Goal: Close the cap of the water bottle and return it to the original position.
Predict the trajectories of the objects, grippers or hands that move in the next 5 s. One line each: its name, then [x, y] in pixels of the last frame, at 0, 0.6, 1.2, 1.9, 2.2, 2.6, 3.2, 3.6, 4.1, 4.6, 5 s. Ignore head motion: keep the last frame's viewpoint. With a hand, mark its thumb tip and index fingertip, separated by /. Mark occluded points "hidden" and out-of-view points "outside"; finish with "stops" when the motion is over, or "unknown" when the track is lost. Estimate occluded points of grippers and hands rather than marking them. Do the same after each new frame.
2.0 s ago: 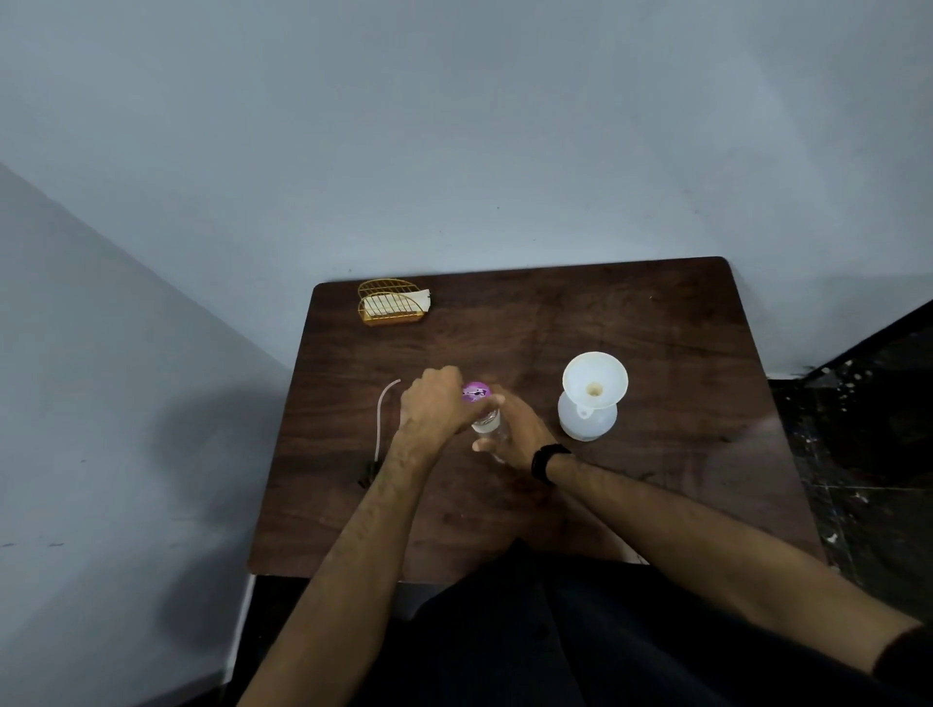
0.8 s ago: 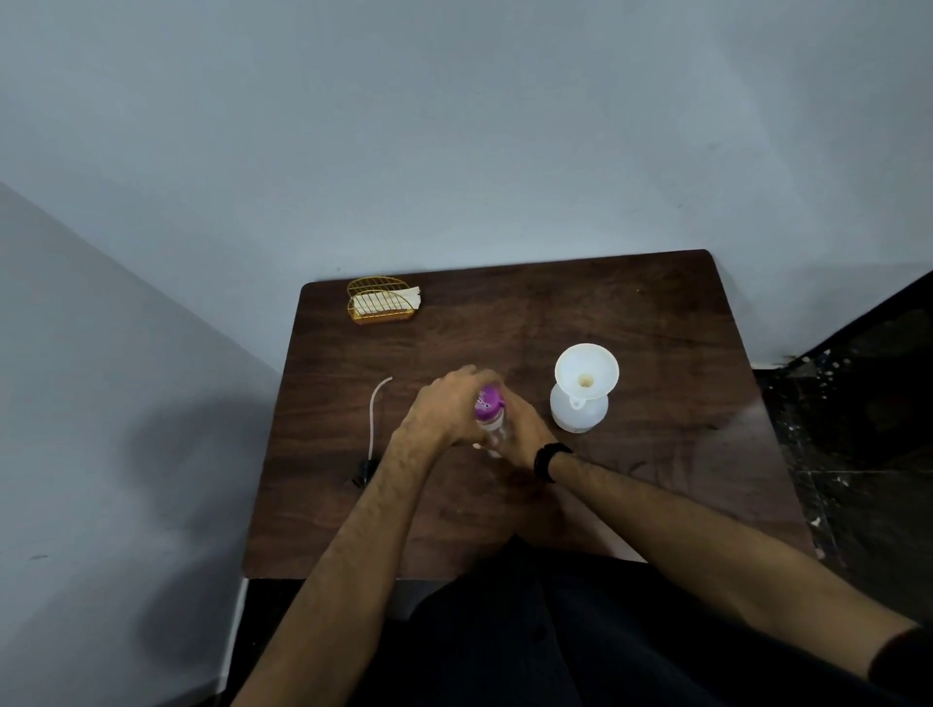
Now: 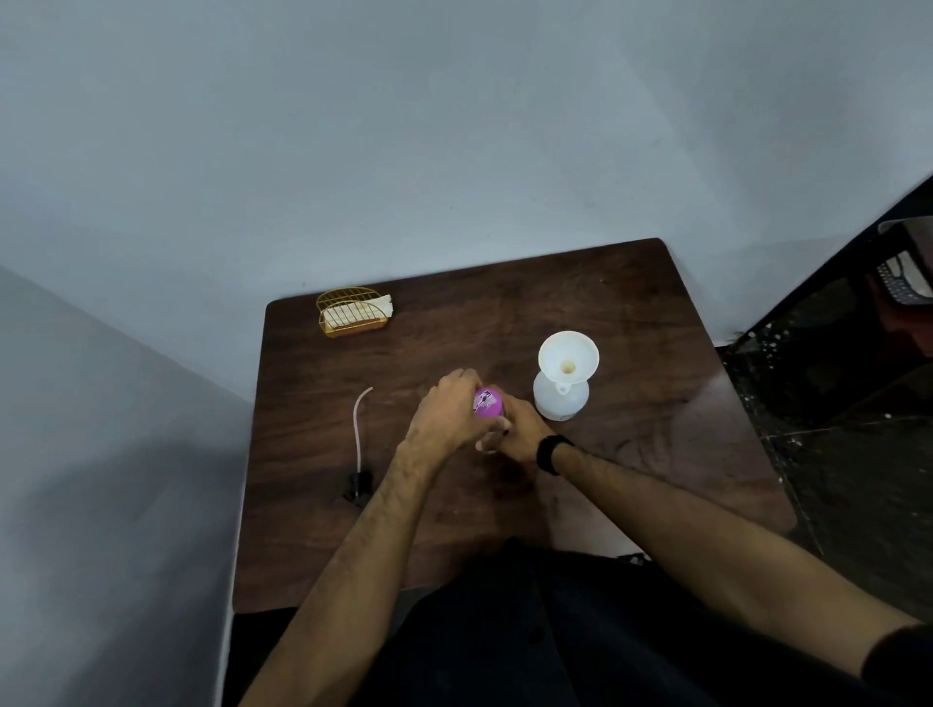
clear water bottle: [491, 427] [516, 437] [639, 416] [620, 282] [600, 269] [600, 274] stops
purple bottle cap: [487, 402] [516, 413] [667, 381] [634, 250] [608, 233] [607, 241] stops
white funnel: [569, 359] [569, 359] [569, 359] [569, 359] [569, 359] [569, 359] [569, 359] [567, 359] [573, 341] [652, 329] [654, 313]
left hand: [506, 426]/[484, 391] [503, 403]/[492, 406] [540, 420]/[522, 401] [539, 387]/[517, 385] [531, 386]/[512, 388] [529, 385]/[509, 383] [497, 418]/[475, 401] [489, 438]/[469, 422] [498, 435]/[477, 416] [533, 392]/[515, 372] [597, 303]/[572, 274]
right hand: [477, 446]/[475, 404] [504, 453]/[505, 411] [623, 418]/[650, 392] [604, 291]/[622, 262] [586, 280]/[602, 255] [591, 289]/[612, 266] [584, 303]/[589, 320] [568, 364]/[567, 346] [566, 366]/[574, 345] [654, 338]/[672, 334] [669, 298]/[668, 299]

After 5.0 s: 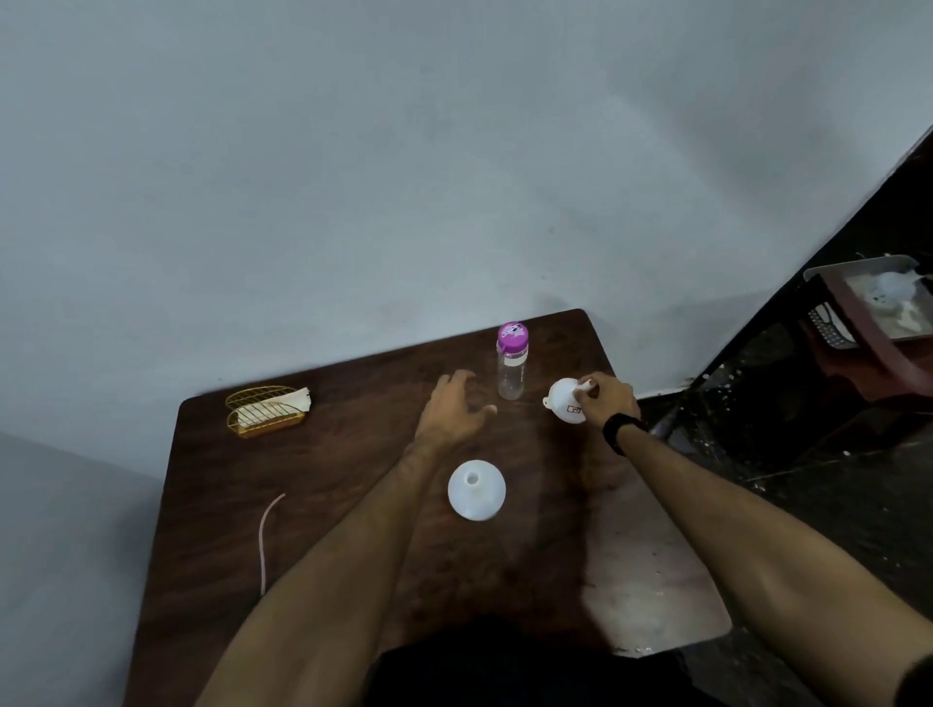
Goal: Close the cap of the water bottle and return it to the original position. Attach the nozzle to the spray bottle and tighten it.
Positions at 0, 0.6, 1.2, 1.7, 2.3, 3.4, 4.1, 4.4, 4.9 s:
clear water bottle: [512, 367] [519, 353] [510, 339] stops
purple bottle cap: [512, 338] [520, 323] [508, 306] stops
white funnel: [569, 399] [560, 367] [555, 347] stops
black spray nozzle with tube: [264, 561] [264, 561] [264, 561] [264, 561] [264, 561] [289, 594] [330, 492] [362, 414] [414, 359]
left hand: [496, 406]/[473, 373] [526, 341]/[514, 311] [519, 328]/[501, 298] [484, 371]/[444, 337] [368, 519]/[338, 508] [278, 610]/[246, 620] [311, 516]/[303, 502] [334, 433]/[333, 422] [398, 366]/[393, 357]
right hand: [579, 387]/[581, 386] [568, 358]/[568, 353] [561, 337]/[566, 333] [544, 372]/[556, 362] [476, 432]/[481, 433] [402, 485]/[403, 468] [386, 501]/[373, 463] [426, 451]/[423, 447] [468, 444]/[466, 438]

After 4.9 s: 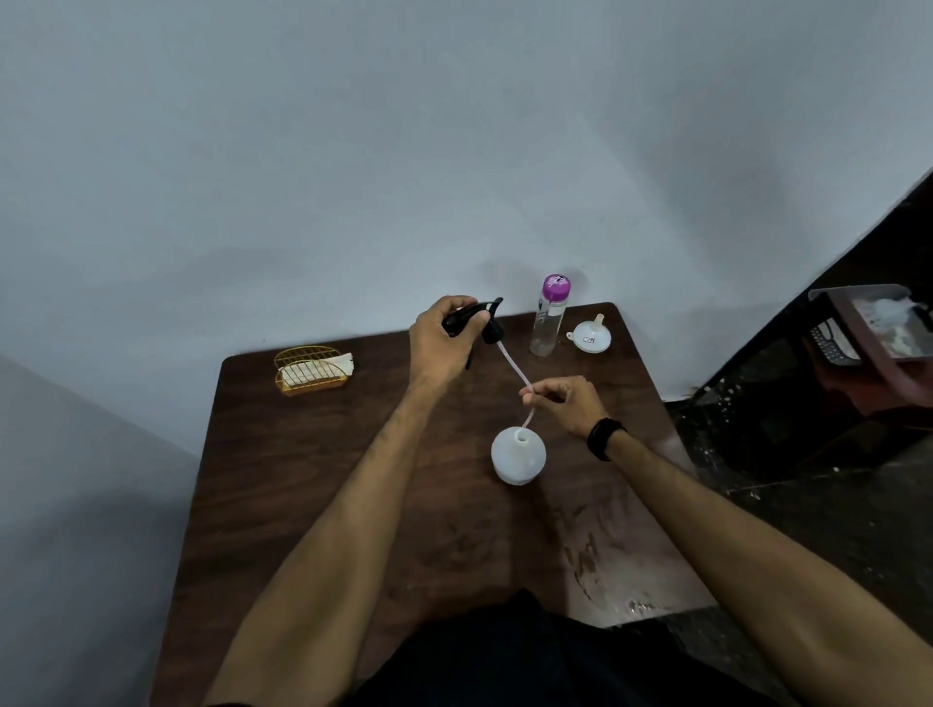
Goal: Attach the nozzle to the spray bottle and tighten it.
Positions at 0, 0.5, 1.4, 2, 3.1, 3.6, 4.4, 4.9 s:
black spray nozzle with tube: [477, 321] [480, 339] [514, 409] [524, 423] [533, 432] [522, 429] stops
left hand: [483, 314]/[476, 306] [488, 333]/[481, 325] [522, 429]/[514, 423] [534, 441]/[519, 427] [530, 435]/[530, 423] [515, 450]/[516, 399] [516, 456]/[514, 435] [515, 455]/[512, 433]
right hand: [527, 399]/[524, 394] [523, 420]/[520, 415] [516, 451]/[517, 433] [518, 449]/[515, 431] [517, 451]/[522, 431] [520, 442]/[521, 429] [508, 440]/[527, 435] [513, 443]/[525, 434]

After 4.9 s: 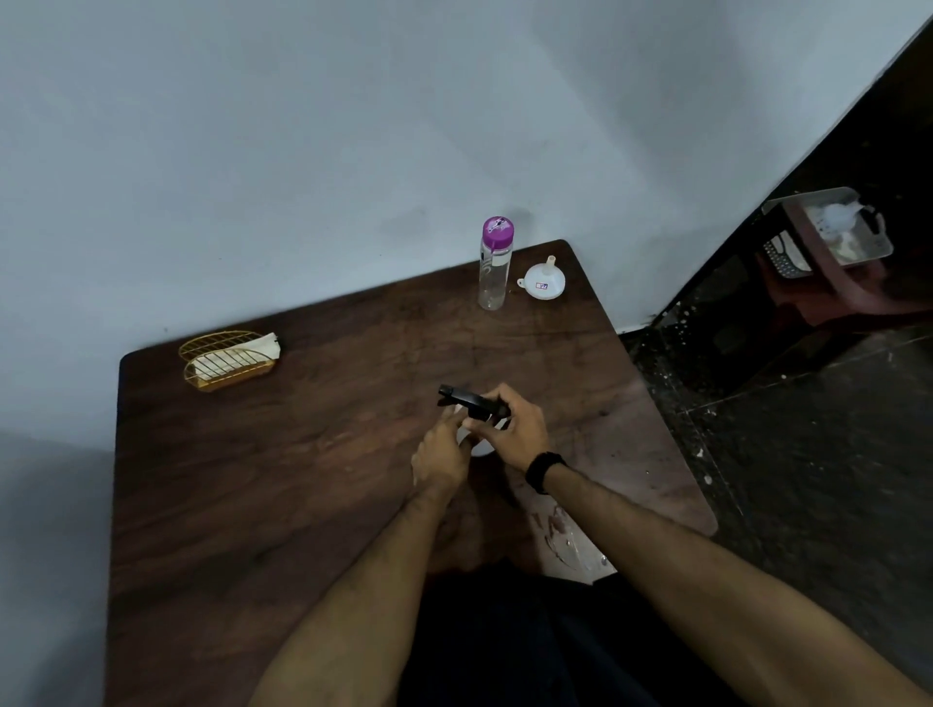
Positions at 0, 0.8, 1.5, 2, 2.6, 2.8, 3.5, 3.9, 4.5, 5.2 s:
black spray nozzle with tube: [474, 404] [473, 403] [473, 402] [473, 401] [441, 383] [436, 396] [429, 431] [431, 434] [454, 424] [453, 423]
white spray bottle: [480, 437] [478, 435] [476, 436] [474, 438] [468, 457] [473, 467] [495, 492] [494, 496] [507, 494] [506, 493]
left hand: [470, 431]/[465, 405] [473, 430]/[464, 405] [475, 433]/[463, 403] [493, 453]/[468, 408] [493, 470]/[460, 435] [494, 479]/[460, 446] [516, 487]/[494, 483] [516, 492]/[494, 488] [534, 496]/[511, 488] [531, 495]/[505, 488]
right hand: [465, 422]/[477, 409] [466, 419]/[472, 397] [472, 418]/[477, 399] [469, 420]/[481, 414] [433, 405]/[455, 403] [418, 431]/[439, 392] [412, 451]/[421, 450] [416, 456]/[425, 453] [436, 444]/[444, 444] [433, 441]/[446, 450]

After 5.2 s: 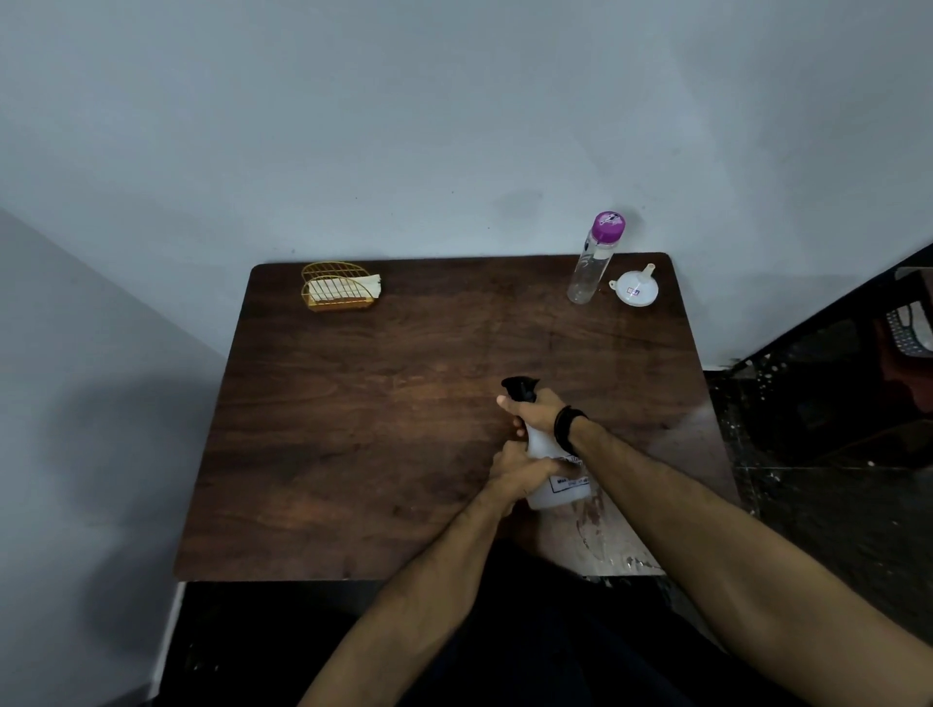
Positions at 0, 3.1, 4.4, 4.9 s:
black spray nozzle with tube: [520, 389] [516, 389] [500, 386] [493, 352]
white spray bottle: [554, 464] [544, 466] [523, 465] [504, 423]
right hand: [498, 400]/[507, 413] [489, 403]/[493, 406] [480, 400]/[483, 405] [479, 362]/[483, 359]

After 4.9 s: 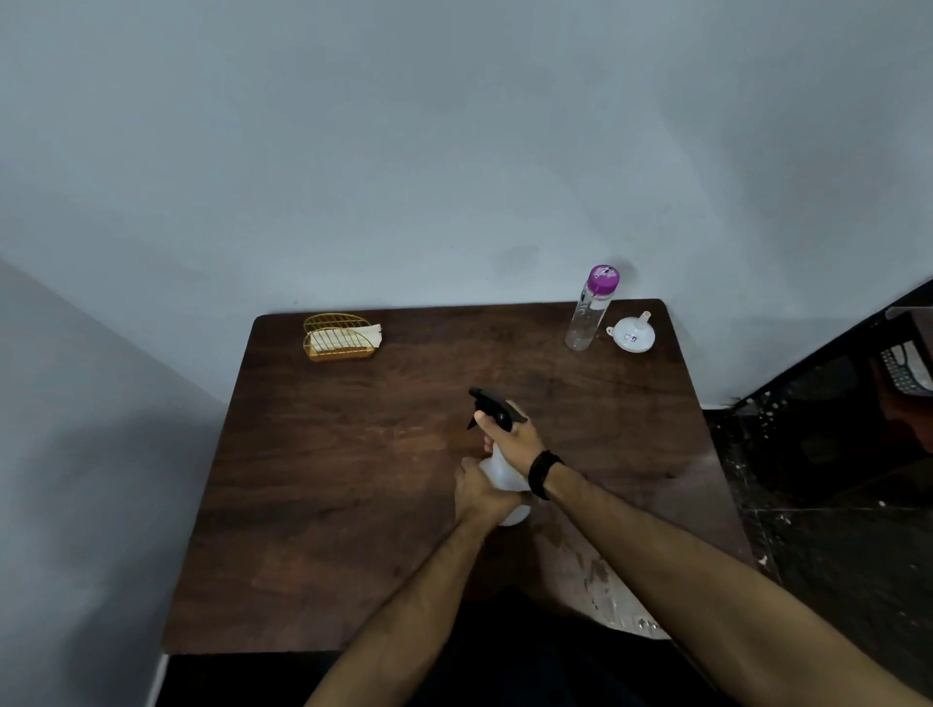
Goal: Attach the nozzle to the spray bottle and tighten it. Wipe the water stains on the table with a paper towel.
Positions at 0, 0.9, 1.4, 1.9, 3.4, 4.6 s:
black spray nozzle with tube: [493, 408] [510, 294] stops
white spray bottle: [506, 477] [511, 346] [508, 337] stops
white paper towel: [345, 338] [345, 338] [345, 338] [345, 338] [344, 325] [473, 420]
left hand: [529, 488]/[494, 466] [484, 421]/[450, 399] [463, 431]/[432, 404] [396, 430]/[361, 403] [387, 438]/[349, 403] [469, 412]/[466, 413]
right hand: [479, 418]/[484, 414] [505, 314]/[513, 323] [511, 319]/[522, 316] [418, 349]/[418, 354] [369, 323]/[369, 323] [465, 375]/[467, 401]

